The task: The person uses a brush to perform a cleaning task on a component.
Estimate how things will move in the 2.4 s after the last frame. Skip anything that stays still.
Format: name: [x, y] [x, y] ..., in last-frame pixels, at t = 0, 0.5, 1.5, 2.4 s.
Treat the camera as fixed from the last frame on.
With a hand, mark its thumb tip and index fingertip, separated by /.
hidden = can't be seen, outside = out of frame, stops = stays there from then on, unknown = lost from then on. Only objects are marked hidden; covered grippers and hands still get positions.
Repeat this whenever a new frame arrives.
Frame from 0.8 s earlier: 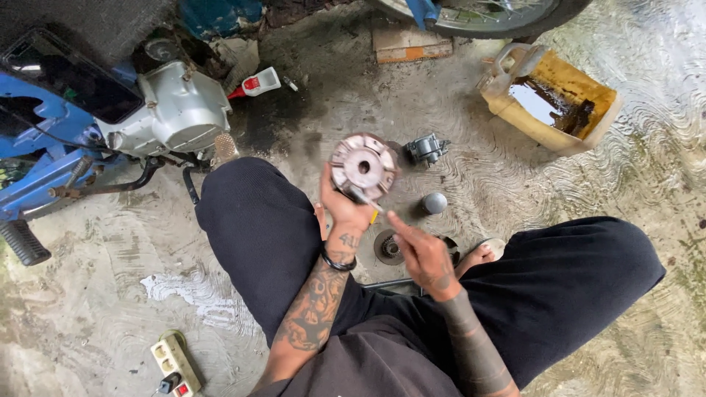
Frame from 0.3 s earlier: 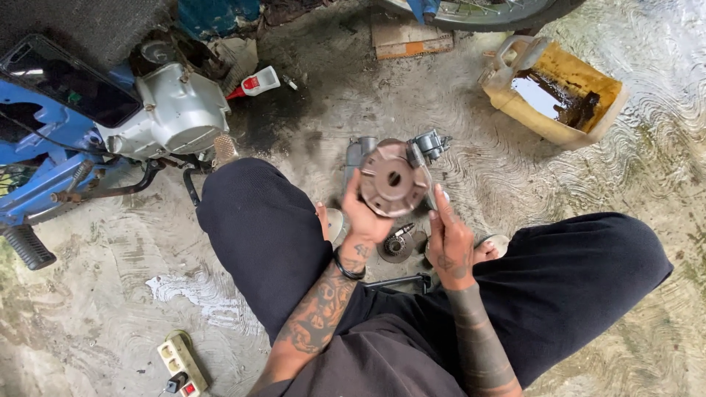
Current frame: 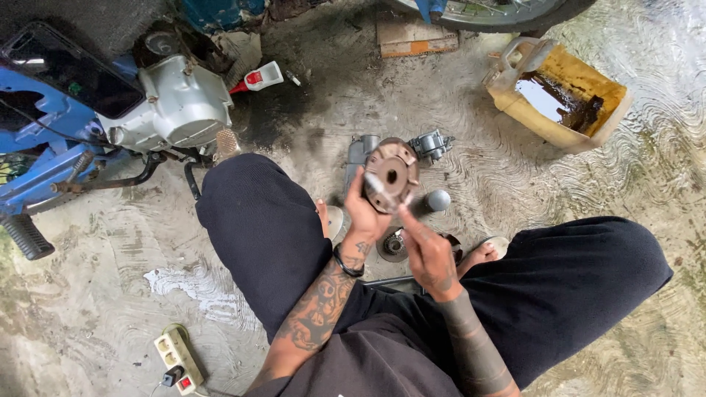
round metal clutch plate: [392, 175] [369, 162] [359, 159] [352, 158]
small cleaning brush: [386, 195] [410, 184] [398, 194] [390, 192]
left hand: [358, 164]/[377, 155] [330, 161]/[354, 144] [329, 156]/[352, 142] [320, 156]/[341, 139]
right hand: [404, 231]/[398, 205] [429, 224]/[425, 195] [422, 231]/[416, 204] [412, 232]/[406, 207]

